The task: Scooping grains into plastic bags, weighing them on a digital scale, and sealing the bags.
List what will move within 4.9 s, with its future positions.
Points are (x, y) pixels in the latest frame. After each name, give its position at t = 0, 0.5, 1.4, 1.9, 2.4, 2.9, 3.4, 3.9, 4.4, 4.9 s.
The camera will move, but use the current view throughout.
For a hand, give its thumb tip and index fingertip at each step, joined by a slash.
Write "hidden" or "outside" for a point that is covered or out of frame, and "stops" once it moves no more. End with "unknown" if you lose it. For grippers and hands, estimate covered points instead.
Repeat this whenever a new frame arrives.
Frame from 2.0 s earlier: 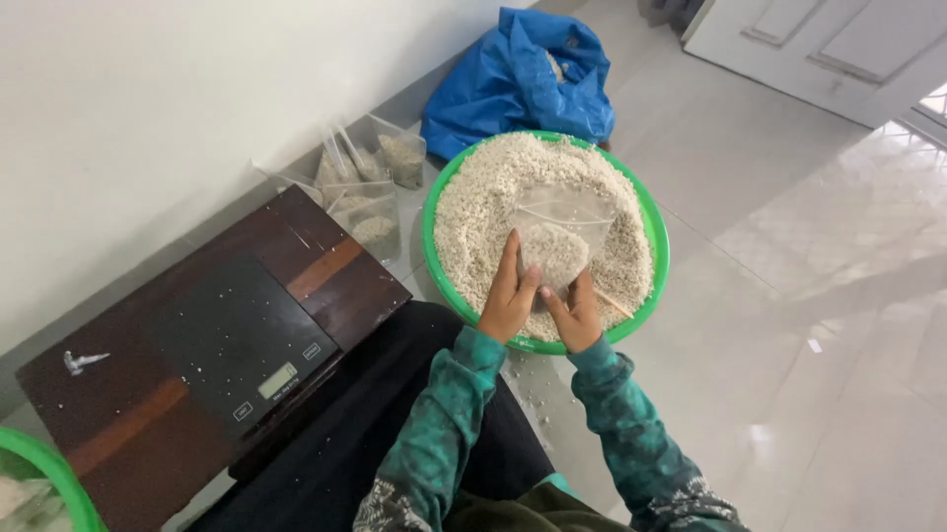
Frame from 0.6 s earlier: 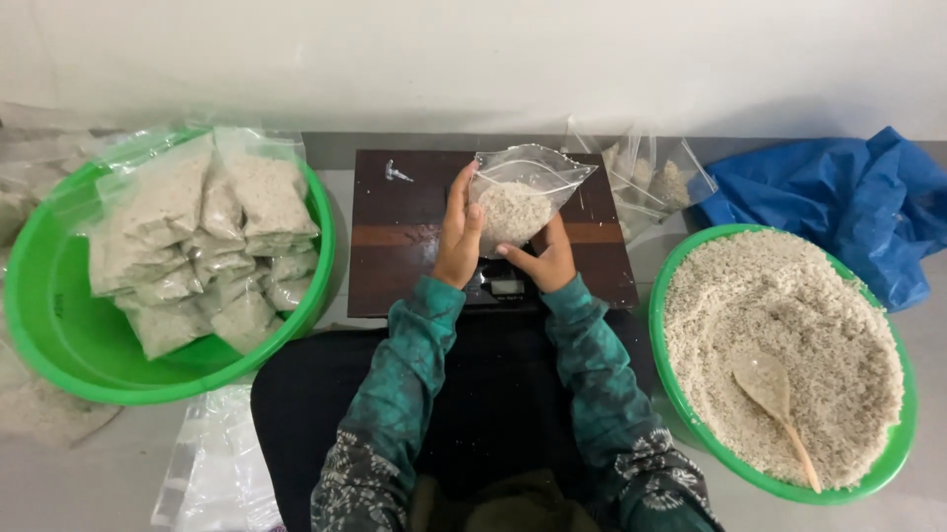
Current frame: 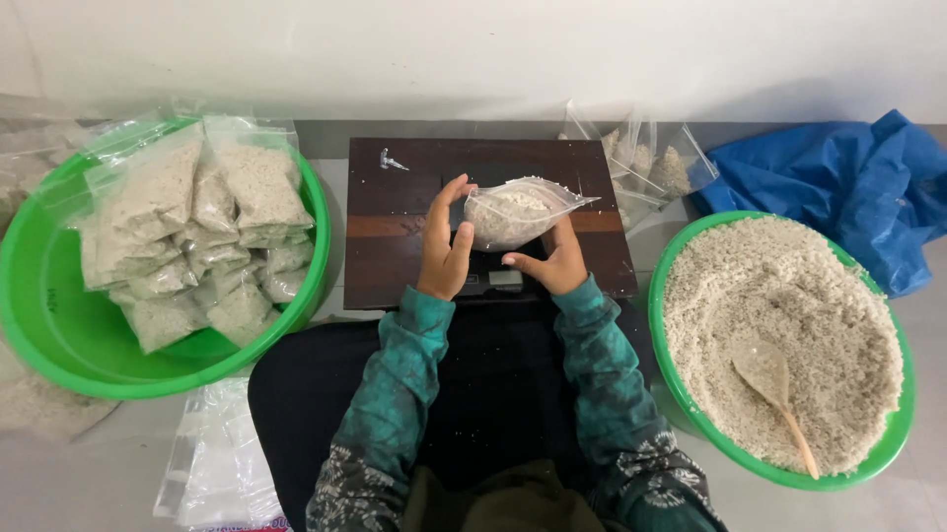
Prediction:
clear zip bag filled with grains: (513, 213) (512, 215) (514, 208) (368, 187) (399, 186) stops
left hand: (466, 222)/(462, 177) (411, 222)/(411, 190) (510, 250)/(480, 189) (407, 225)/(359, 200) stops
right hand: (501, 259)/(541, 186) (586, 226)/(592, 201) (582, 224)/(569, 226) (580, 228)/(589, 208) (565, 236)/(576, 211) (538, 265)/(560, 205) (574, 241)/(582, 208) (556, 255)/(569, 211) (482, 304)/(494, 274) (463, 316)/(485, 278)

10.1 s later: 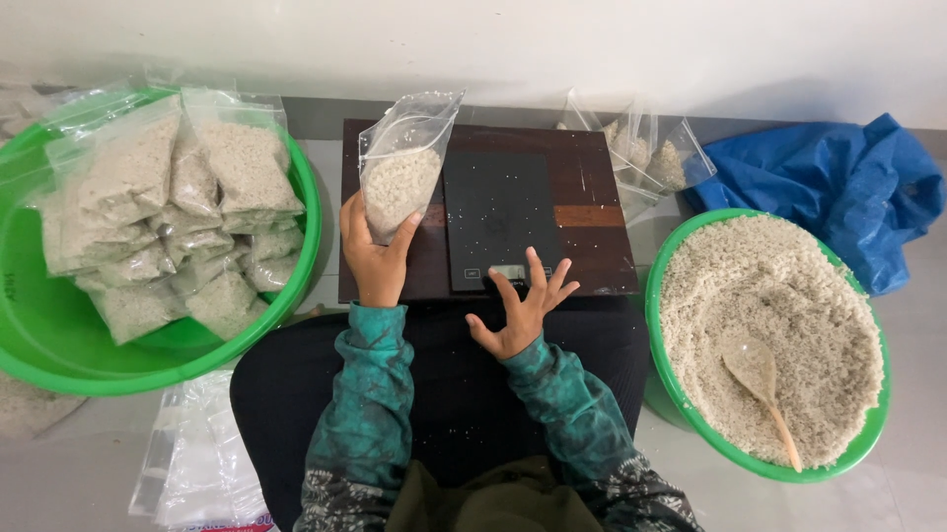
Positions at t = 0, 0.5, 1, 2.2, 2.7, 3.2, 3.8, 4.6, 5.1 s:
clear zip bag filled with grains: (402, 170) (386, 165) (389, 164) (509, 159) (528, 175) (526, 178) (526, 178) (525, 178) (550, 223)
left hand: (418, 214)/(368, 181) (407, 213)/(358, 184) (408, 212)/(362, 184) (506, 214)/(470, 169) (536, 215)/(494, 151) (505, 220)/(461, 152) (503, 218)/(460, 154) (510, 169)/(500, 155) (527, 197)/(529, 176)
right hand: (462, 314)/(489, 269) (512, 286)/(544, 251) (578, 255)/(588, 235) (530, 213)/(549, 161) (528, 215)/(552, 162) (550, 218)/(576, 166) (551, 213)/(578, 164) (544, 183)/(551, 169) (613, 190)/(600, 188)

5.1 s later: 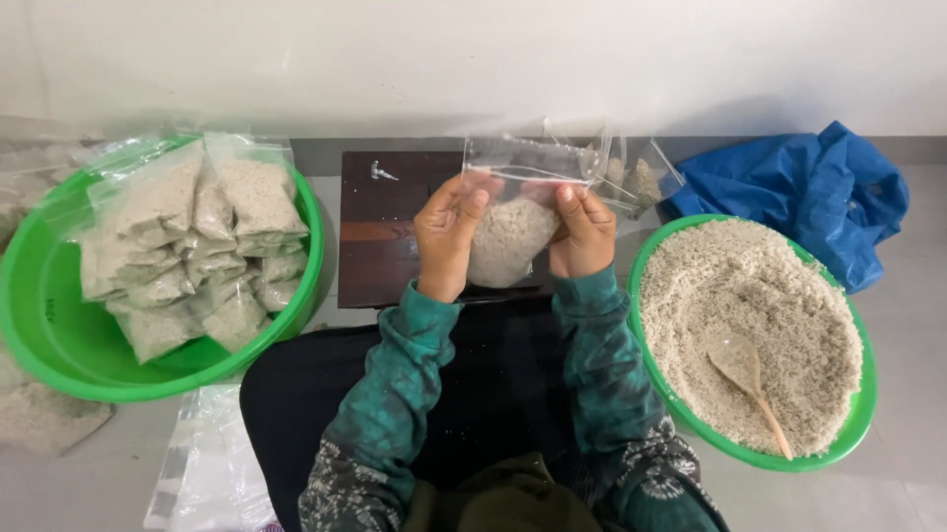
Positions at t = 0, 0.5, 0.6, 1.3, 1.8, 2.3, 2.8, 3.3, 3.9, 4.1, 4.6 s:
clear zip bag filled with grains: (515, 219) (512, 259) (512, 262) (507, 273) (499, 273) (471, 276) (324, 298) (175, 302) (186, 313) (164, 317) (163, 332)
left hand: (485, 190)/(486, 174) (479, 225)/(479, 212) (477, 228)/(477, 216) (498, 241)/(490, 232) (491, 244)/(484, 238) (451, 249)/(440, 238) (264, 279)/(265, 265) (78, 279)/(78, 270) (145, 283)/(88, 284) (75, 291)/(41, 290) (210, 522)/(187, 525)
right hand: (564, 185)/(553, 184) (561, 225)/(553, 213) (561, 226)/(553, 215) (522, 241)/(526, 230) (511, 245)/(514, 237) (508, 236)/(480, 243) (365, 260)/(340, 237) (177, 318)/(187, 280) (218, 329)/(231, 297) (226, 320)/(228, 294) (161, 419)/(140, 413)

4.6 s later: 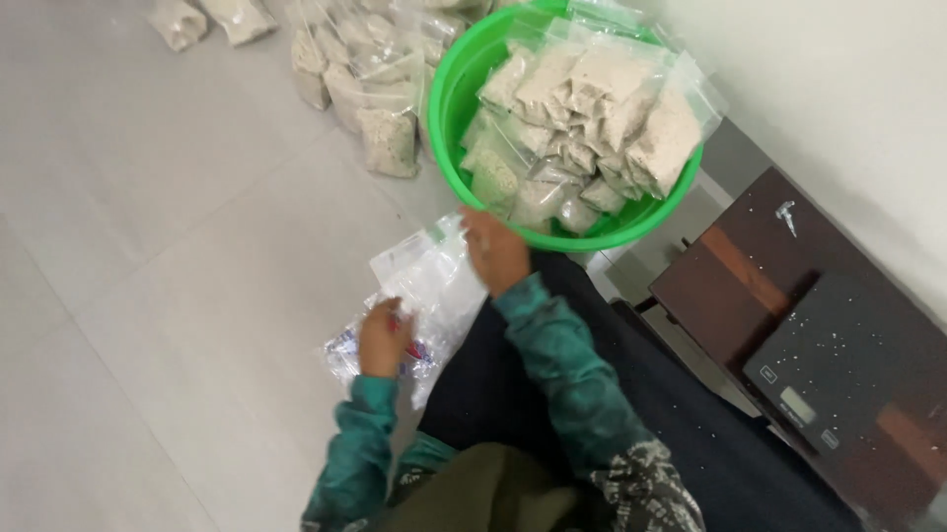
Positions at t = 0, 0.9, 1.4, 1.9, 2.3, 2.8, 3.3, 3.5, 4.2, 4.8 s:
clear zip bag, empty or barely filled: hidden (431, 301) (512, 339) (534, 344) (561, 336) (701, 379) (758, 380) (774, 410) (818, 465) (822, 460)
left hand: (413, 314)/(399, 298) (414, 292)/(419, 288) (502, 335)/(501, 313) (520, 351)/(520, 338) (602, 385)/(580, 353) (730, 419)/(703, 425) (776, 475)/(777, 459) (759, 455)/(844, 432) (813, 531)/(892, 464) (770, 453)/(845, 406)
right hand: (465, 231)/(460, 215) (450, 292)/(460, 254) (498, 355)/(522, 299) (521, 385)/(553, 324) (597, 391)/(599, 358) (778, 421)/(772, 402) (827, 457)/(831, 424) (849, 464)/(866, 440) (877, 525)/outside (855, 530)/(858, 530)

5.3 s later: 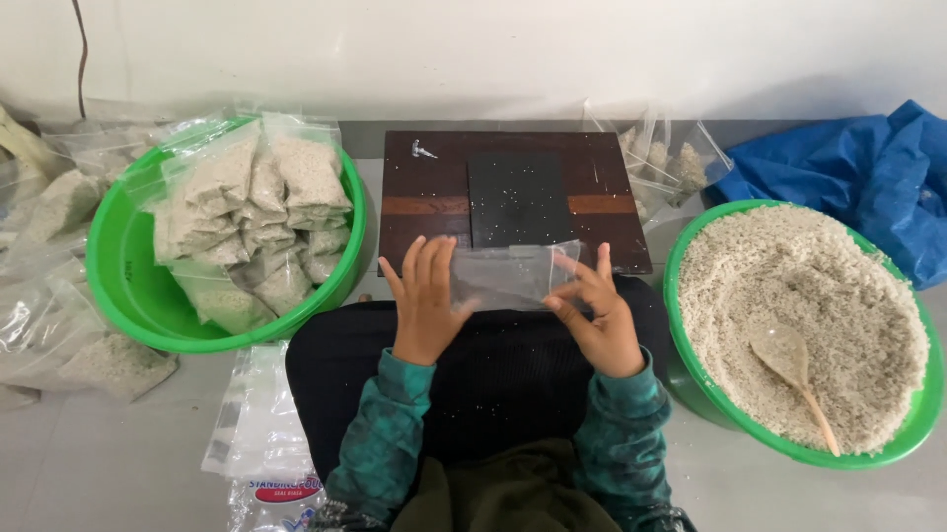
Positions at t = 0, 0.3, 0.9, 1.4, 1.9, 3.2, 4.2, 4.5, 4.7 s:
clear zip bag, empty or barely filled: (503, 276) (512, 273) (646, 289) (662, 299) (658, 311) (760, 315) (842, 287) (791, 244) (771, 235)
wooden spoon: (792, 371) (792, 371) (798, 358) (793, 355) (903, 325) (839, 353) outside outside (849, 364)
left hand: (476, 300)/(452, 239) (565, 316)/(522, 233) (676, 321)/(649, 229) (679, 314)/(670, 250) (684, 333)/(675, 259) (768, 361)/(825, 305) (846, 324)/(858, 233) (813, 286)/(804, 188) (799, 266)/(782, 165)
right hand: (543, 301)/(544, 300) (542, 298)/(542, 297) (826, 382)/(842, 379) (814, 399)/(823, 396) (920, 353)/(922, 363) (883, 381)/(881, 375) outside outside (869, 394)/(868, 400)

